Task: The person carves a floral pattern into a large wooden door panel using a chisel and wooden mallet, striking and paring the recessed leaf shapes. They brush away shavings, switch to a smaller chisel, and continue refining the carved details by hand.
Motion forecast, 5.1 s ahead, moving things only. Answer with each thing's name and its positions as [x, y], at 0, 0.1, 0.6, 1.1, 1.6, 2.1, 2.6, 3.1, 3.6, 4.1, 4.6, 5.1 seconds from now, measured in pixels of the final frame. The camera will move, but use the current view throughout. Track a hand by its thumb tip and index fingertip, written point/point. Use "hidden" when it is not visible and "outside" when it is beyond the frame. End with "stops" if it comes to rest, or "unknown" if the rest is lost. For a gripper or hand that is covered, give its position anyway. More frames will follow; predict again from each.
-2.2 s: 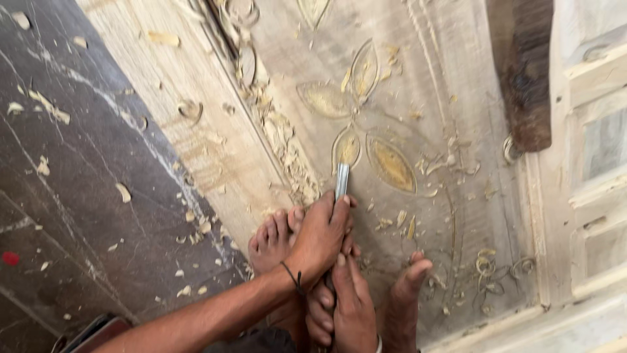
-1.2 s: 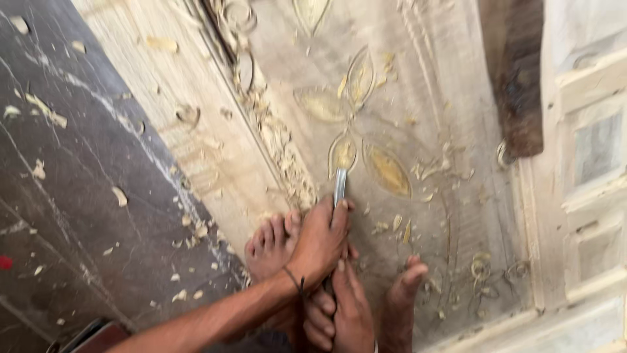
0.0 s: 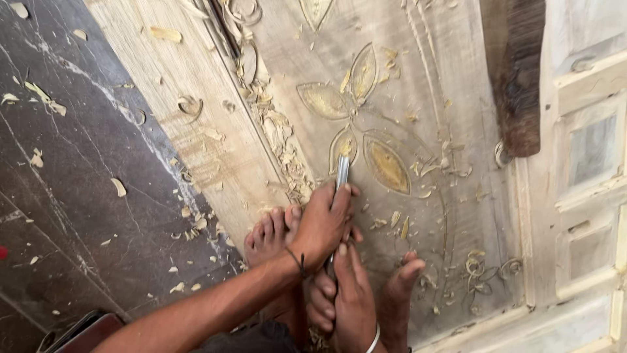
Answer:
steel gouge chisel with dark handle: [336, 219] [338, 214] [335, 219] [331, 222] [335, 212] [336, 205] [313, 207] [325, 218] [340, 197] [333, 215] [330, 221] [333, 212]
left hand: [349, 185]/[357, 195] [350, 184]/[358, 194] [348, 184]/[356, 199] [345, 184]/[351, 205] [344, 189]/[350, 208] [341, 189]/[344, 209] [322, 186]/[328, 205] [333, 188]/[337, 206] [346, 174]/[352, 193] [342, 183]/[350, 204] stops
right hand: [345, 247]/[330, 237] [347, 246]/[334, 232] [342, 245]/[335, 226] [338, 245]/[326, 231] [338, 252]/[326, 239] [332, 236]/[325, 225] [319, 230]/[316, 212] [325, 231]/[319, 210] [341, 230]/[324, 234] [337, 239]/[327, 230] [331, 244]/[322, 234] [332, 241]/[324, 236]

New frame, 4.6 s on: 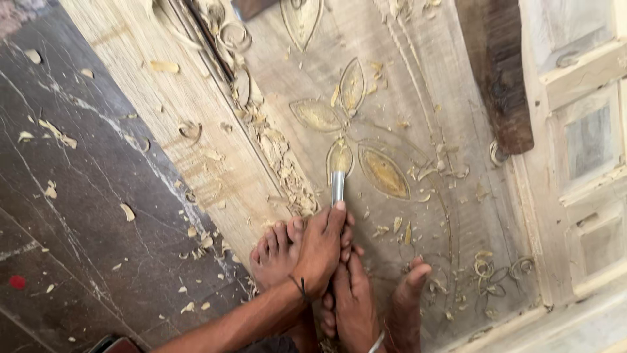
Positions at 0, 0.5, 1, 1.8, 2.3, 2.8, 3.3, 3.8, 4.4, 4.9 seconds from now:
steel gouge chisel with dark handle: [335, 232] [337, 223] [340, 206] [339, 218] [338, 230] [339, 229] [342, 223] [344, 215] [344, 219] [368, 210]
left hand: [342, 198]/[352, 219] [339, 195]/[352, 215] [341, 185]/[352, 206] [344, 190]/[353, 212] [348, 194]/[355, 212] [347, 192]/[356, 209] [350, 186]/[357, 203] [351, 181]/[359, 199] [349, 181]/[359, 199] [352, 153]/[347, 137]
right hand: [337, 256]/[328, 245] [339, 251]/[331, 248] [343, 238]/[332, 243] [343, 251]/[334, 237] [348, 254]/[334, 244] [350, 250]/[339, 233] [350, 243]/[341, 225] [351, 241]/[342, 227] [349, 240]/[339, 232] [371, 226]/[351, 228]

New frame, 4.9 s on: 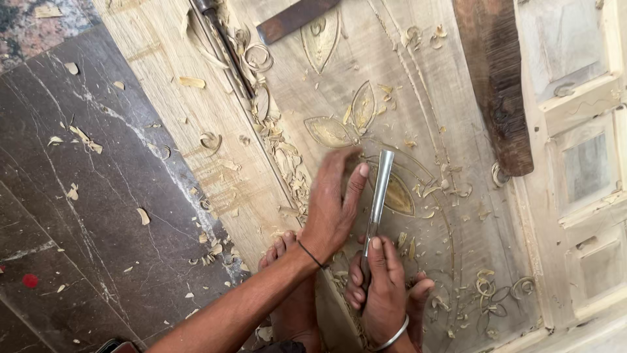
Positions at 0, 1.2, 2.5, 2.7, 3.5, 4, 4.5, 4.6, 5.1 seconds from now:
steel gouge chisel with dark handle: [372, 226] [426, 176] [419, 196] [414, 190] [413, 180] [415, 174] [397, 161] [406, 165] [384, 153]
left hand: [360, 170]/[355, 154] [362, 205]/[363, 204] [333, 202]/[332, 193] [333, 201]/[332, 194] [334, 193]/[333, 186] [335, 188]/[335, 181] stops
right hand: [375, 241]/[356, 242] [454, 213]/[446, 176] [449, 221]/[437, 194] [441, 211]/[428, 185] [442, 198]/[430, 177] [431, 186]/[420, 166] [423, 180]/[410, 161] [427, 179]/[414, 161] [413, 172]/[400, 157]

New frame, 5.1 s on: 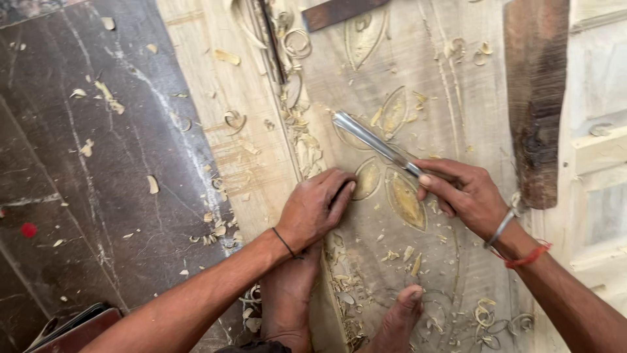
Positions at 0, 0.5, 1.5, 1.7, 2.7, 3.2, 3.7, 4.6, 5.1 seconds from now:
steel gouge chisel with dark handle: [404, 164] [423, 177] [440, 194] [439, 194] [422, 181] [431, 186] [437, 183] [449, 186] [445, 185]
right hand: [430, 188]/[418, 171] [438, 198]/[428, 178] [458, 208]/[450, 198] [457, 211]/[453, 202] [445, 197]/[436, 186] [445, 192]/[435, 184] [455, 205]/[450, 183] [467, 209]/[470, 189] [463, 208]/[465, 186]

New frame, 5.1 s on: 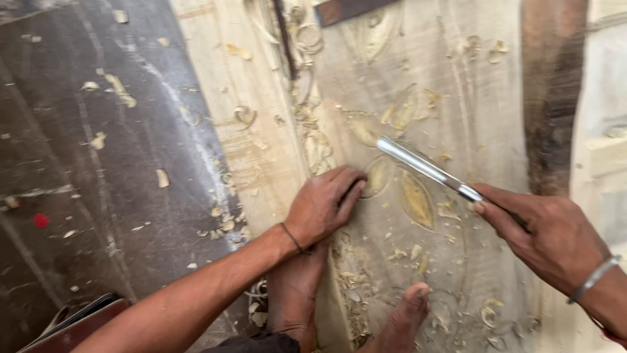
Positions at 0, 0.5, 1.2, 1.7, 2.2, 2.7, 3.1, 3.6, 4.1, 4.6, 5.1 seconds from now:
steel gouge chisel with dark handle: [455, 184] [449, 182] [425, 175] [427, 181] [427, 171] [419, 170] [406, 168] [486, 147] [402, 195] stops
left hand: [361, 185]/[362, 178] [360, 185]/[362, 178] [360, 183]/[361, 176] [360, 182]/[361, 175] [359, 183]/[361, 176] [359, 184]/[360, 176] [357, 184]/[359, 178] [407, 194]/[415, 187] [381, 181]/[382, 177] [398, 176]/[414, 190] [395, 170]/[412, 185]
right hand: [472, 208]/[475, 186] [464, 208]/[464, 180] [442, 199]/[445, 179] [437, 198]/[435, 173] [439, 192]/[438, 171] [433, 186]/[432, 168] [423, 186]/[416, 169] [478, 170]/[453, 169] [403, 221]/[410, 186] [401, 225]/[402, 194] [398, 223]/[398, 195]

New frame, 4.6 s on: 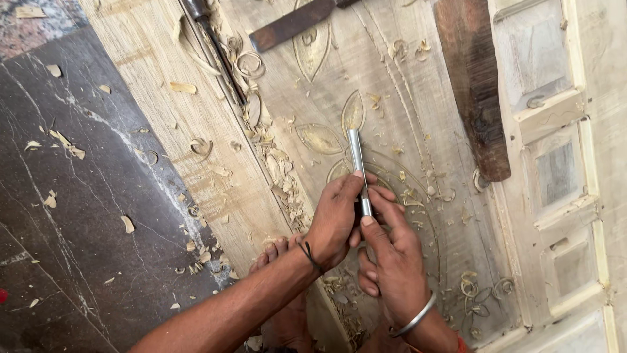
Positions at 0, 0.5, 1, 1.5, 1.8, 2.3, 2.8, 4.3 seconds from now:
steel gouge chisel with dark handle: [364, 195] [361, 193] [354, 193] [354, 187] [356, 187] [358, 187] [359, 189] [346, 186]
left hand: [356, 177]/[373, 186] [352, 171]/[371, 182] [349, 174]/[364, 185] [347, 164]/[364, 175] [348, 165]/[366, 176] [350, 162]/[367, 172] [351, 165]/[368, 176] [343, 159]/[358, 173]
right hand: [365, 222]/[362, 193] [363, 220]/[359, 194] [352, 221]/[353, 191] [352, 213]/[351, 183] [354, 214]/[357, 183] [357, 217]/[362, 187] [357, 217]/[359, 186] [348, 206]/[354, 176]

